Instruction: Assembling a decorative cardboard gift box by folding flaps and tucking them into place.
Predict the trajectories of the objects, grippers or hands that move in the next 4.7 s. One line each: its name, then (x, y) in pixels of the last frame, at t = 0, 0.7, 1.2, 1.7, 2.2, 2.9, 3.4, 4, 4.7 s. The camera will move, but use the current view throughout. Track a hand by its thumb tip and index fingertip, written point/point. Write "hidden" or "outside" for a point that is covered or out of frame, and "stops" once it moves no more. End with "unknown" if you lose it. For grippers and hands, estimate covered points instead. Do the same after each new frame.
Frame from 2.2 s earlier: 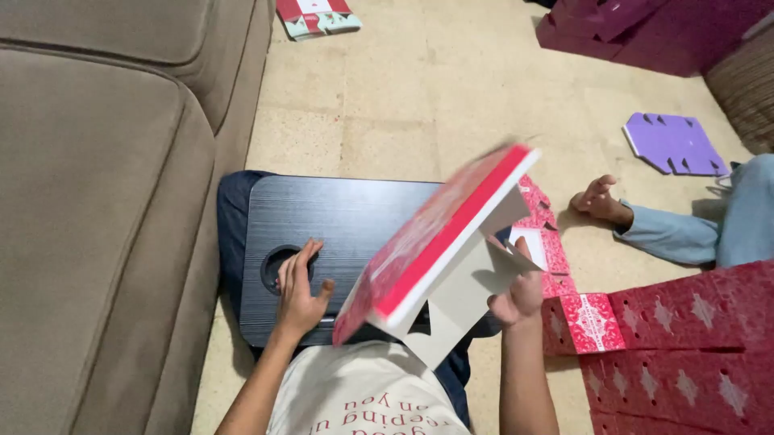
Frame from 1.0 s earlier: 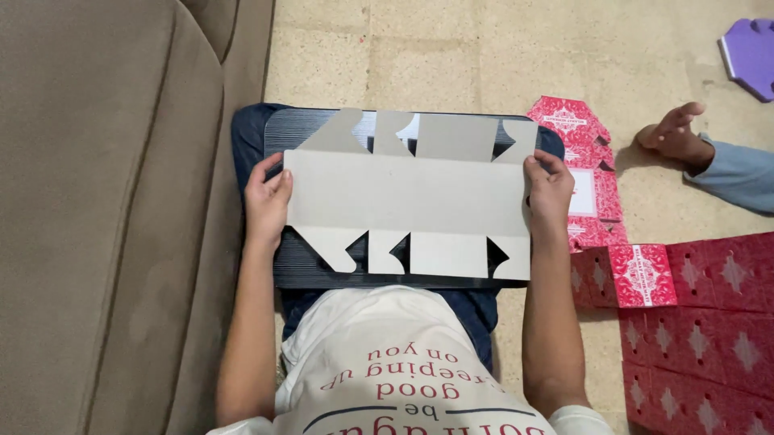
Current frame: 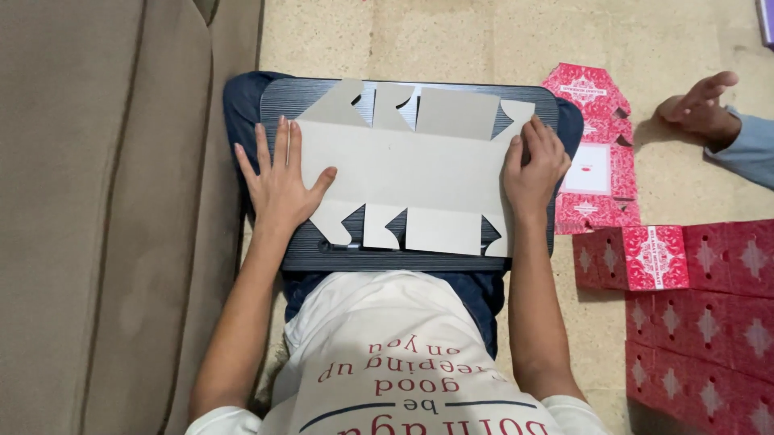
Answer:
red patterned cardboard box blank: (405, 169) (403, 170) (401, 170) (401, 169) (406, 169) (405, 172) (407, 170) (401, 172) (383, 171)
left hand: (337, 170)/(296, 126) (353, 163)/(299, 123) (352, 160)/(301, 122) (351, 160)/(301, 122) (420, 185)/(393, 140) (416, 183)/(392, 140) (416, 184)/(392, 140) (417, 184)/(393, 141) (453, 185)/(437, 139)
right hand: (517, 138)/(524, 125) (507, 139)/(523, 124) (505, 141)/(523, 125) (505, 141)/(523, 125) (506, 141)/(523, 126) (581, 181)/(567, 166) (555, 189)/(533, 177) (469, 194)/(476, 180) (452, 194)/(465, 180)

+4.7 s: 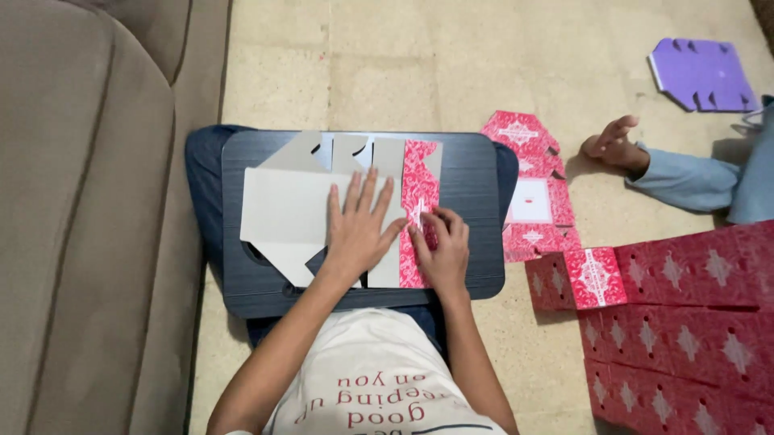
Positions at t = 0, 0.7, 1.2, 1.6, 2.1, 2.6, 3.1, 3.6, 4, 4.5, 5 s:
left hand: (410, 221)/(393, 180) (428, 219)/(427, 188) (429, 216)/(425, 186) (429, 217)/(425, 185) (428, 217)/(425, 186) (428, 217)/(424, 186) (428, 216)/(423, 182) (426, 217)/(423, 182) stops
right hand: (411, 229)/(422, 216) (431, 180)/(434, 182) (434, 174)/(433, 178) (436, 174)/(434, 179) (439, 182)/(437, 184) (434, 210)/(433, 209) (433, 237)/(438, 246) (432, 222)/(437, 235) (427, 181)/(428, 187) (432, 248)/(437, 249) (430, 184)/(433, 187)

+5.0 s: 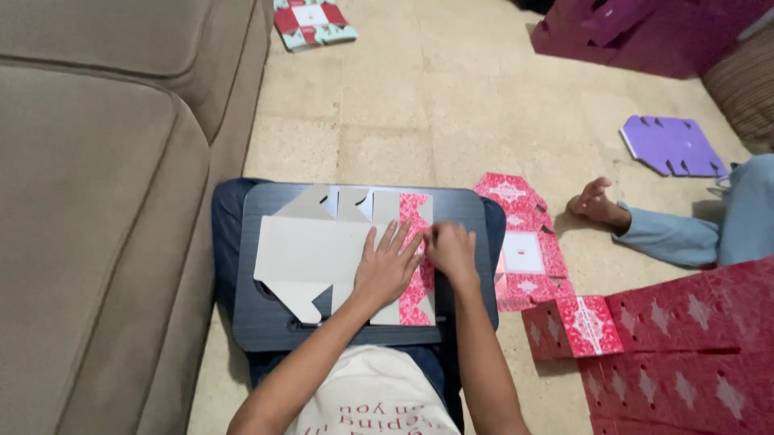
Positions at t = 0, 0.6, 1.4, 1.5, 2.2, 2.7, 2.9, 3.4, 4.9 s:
red patterned cardboard box blank: (347, 254) (346, 253) (345, 255) (346, 255) (369, 257) (386, 257) (381, 260) (390, 252) (380, 239)
left hand: (421, 256)/(422, 235) (420, 257)/(422, 234) (422, 263)/(421, 237) (424, 263)/(424, 236) (352, 247)/(389, 226) (362, 271)/(375, 253) (353, 256)/(356, 239) (384, 273)/(373, 262) (359, 271)/(370, 295)
right hand: (428, 233)/(431, 236) (431, 241)/(432, 247) (446, 274)/(443, 266) (441, 276)/(431, 271) (389, 283)/(413, 256) (408, 281)/(420, 258) (400, 287)/(411, 262) (410, 270)/(412, 259) (373, 274)/(369, 289)

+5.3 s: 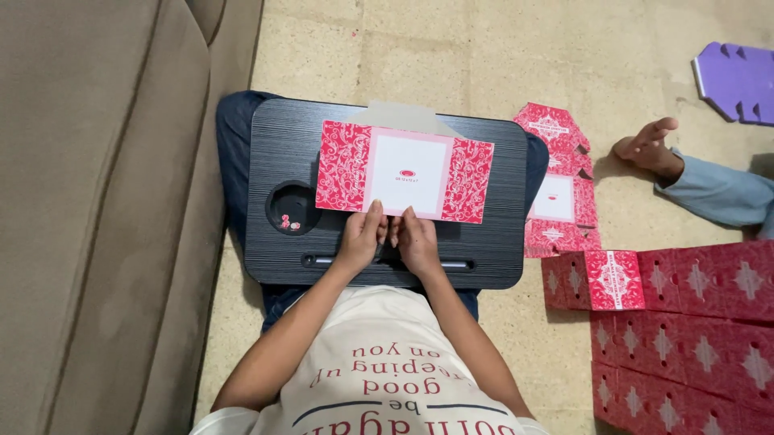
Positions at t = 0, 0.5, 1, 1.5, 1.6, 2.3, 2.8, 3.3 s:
red patterned cardboard box blank: (405, 169) (404, 166) (404, 164) (409, 183) (406, 192) (420, 215) (357, 194) (392, 180)
left hand: (377, 201)/(387, 230) (390, 204)/(396, 225) (379, 195)/(389, 218) (354, 177)/(372, 182) (352, 184)/(370, 190) (374, 189)/(382, 174) (392, 229)/(396, 211) (401, 249)/(400, 225)
right hand: (409, 206)/(392, 224) (406, 204)/(399, 233) (417, 208)/(398, 228) (377, 218)/(380, 232) (379, 214)/(382, 228) (399, 159)/(404, 172) (404, 210)/(412, 179) (434, 199)/(439, 179)

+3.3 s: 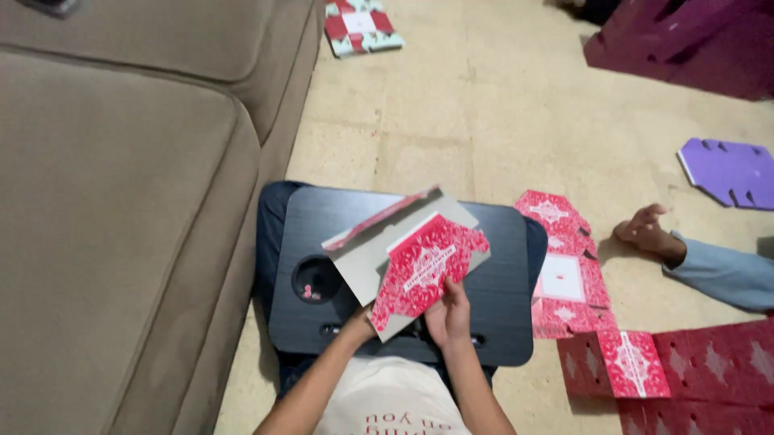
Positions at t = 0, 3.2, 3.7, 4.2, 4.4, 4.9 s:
red patterned cardboard box blank: (408, 257) (438, 247) (432, 244) (433, 244) (429, 246) (424, 245)
right hand: (447, 276)/(451, 257) (422, 285)/(418, 301) (416, 285)/(411, 302) (422, 287)/(420, 313) (418, 290)/(418, 311) (426, 286)/(421, 309)

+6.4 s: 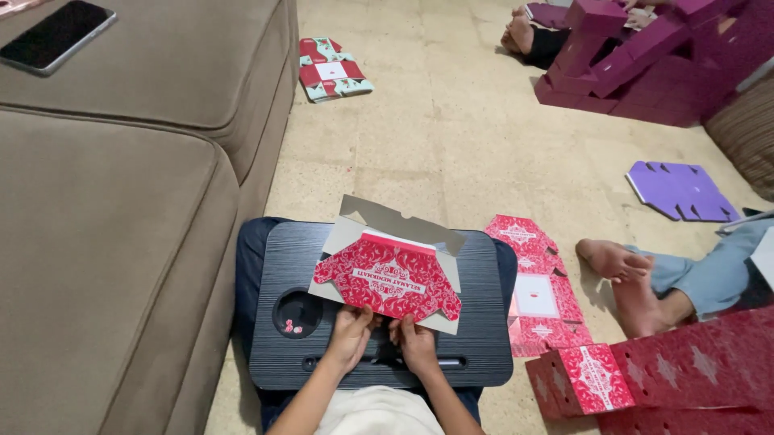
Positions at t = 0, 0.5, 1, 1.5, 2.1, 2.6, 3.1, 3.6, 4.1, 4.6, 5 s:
red patterned cardboard box blank: (389, 266) (426, 264) (445, 264) (440, 268) (435, 279) (434, 290) (426, 282) (427, 294) (432, 293) (441, 288) (441, 290)
left hand: (370, 308)/(372, 299) (352, 297)/(359, 282) (370, 300)/(353, 267) (376, 299)/(367, 275) (360, 306)/(364, 296) (355, 303)/(361, 296) (386, 308)/(392, 323) (386, 306)/(388, 323) (381, 303)/(388, 326) (374, 299)/(386, 327) (368, 301)/(388, 332)
right hand: (408, 315)/(393, 334) (409, 312)/(394, 322) (413, 312)/(400, 330) (408, 327)/(409, 317) (410, 309)/(412, 299) (406, 307)/(402, 338) (401, 296)/(390, 316) (382, 301)/(383, 325) (394, 308)/(388, 333) (405, 305)/(405, 323) (394, 306)/(387, 333)

